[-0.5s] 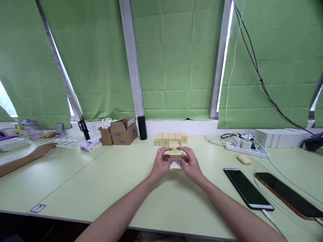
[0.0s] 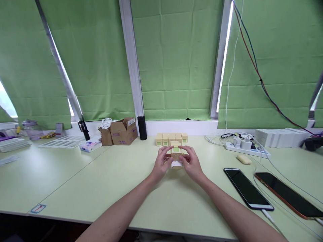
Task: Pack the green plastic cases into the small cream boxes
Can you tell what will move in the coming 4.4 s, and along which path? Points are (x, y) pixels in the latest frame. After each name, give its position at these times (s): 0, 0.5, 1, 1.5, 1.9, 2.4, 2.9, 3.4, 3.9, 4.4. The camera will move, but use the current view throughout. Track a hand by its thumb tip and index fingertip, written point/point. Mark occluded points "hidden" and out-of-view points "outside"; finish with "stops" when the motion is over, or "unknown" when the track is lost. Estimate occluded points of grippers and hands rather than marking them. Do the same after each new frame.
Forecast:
small cream cardboard box: (176, 155) (176, 154) (173, 153) (172, 153) (172, 154) (172, 153) (172, 153) (173, 152) (173, 150) (172, 146)
left hand: (173, 158)/(174, 148) (176, 163)/(172, 146) (173, 158)/(170, 148) (172, 157)/(169, 149) (171, 156)/(169, 149) (172, 156)/(169, 150) (172, 155)/(169, 150) (172, 154)/(169, 150) stops

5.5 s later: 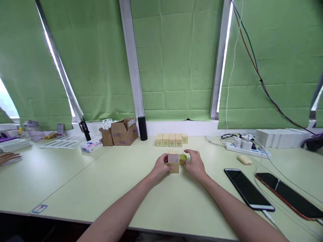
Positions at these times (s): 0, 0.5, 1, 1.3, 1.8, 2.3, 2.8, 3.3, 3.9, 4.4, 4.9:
green plastic case: (183, 159) (183, 159) (184, 158) (183, 158) (184, 155) (182, 147) (178, 153) (177, 157) (174, 161) stops
left hand: (173, 168)/(173, 158) (171, 157)/(170, 156) (171, 154)/(171, 154) (171, 156)/(171, 153) (167, 161)/(171, 153) stops
right hand: (186, 161)/(184, 152) (185, 161)/(184, 153) (185, 161)/(184, 153) (184, 161)/(183, 154) (186, 158)/(184, 151) (184, 151)/(185, 142) (181, 156)/(180, 146) (180, 161)/(178, 151) (179, 162)/(177, 161) (178, 160)/(177, 162) (178, 160)/(176, 162)

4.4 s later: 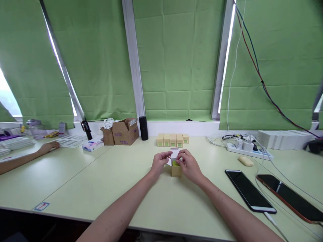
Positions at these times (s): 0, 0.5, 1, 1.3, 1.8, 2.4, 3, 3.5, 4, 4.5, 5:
right hand: (179, 160)/(177, 162) (178, 160)/(177, 162) (188, 154)/(183, 153) (187, 155)/(184, 152) (185, 156)/(184, 151) (184, 157)/(184, 152) (182, 157)/(183, 152) (179, 159)/(182, 153) (179, 159)/(181, 153) (179, 159)/(181, 153) (182, 158)/(180, 154)

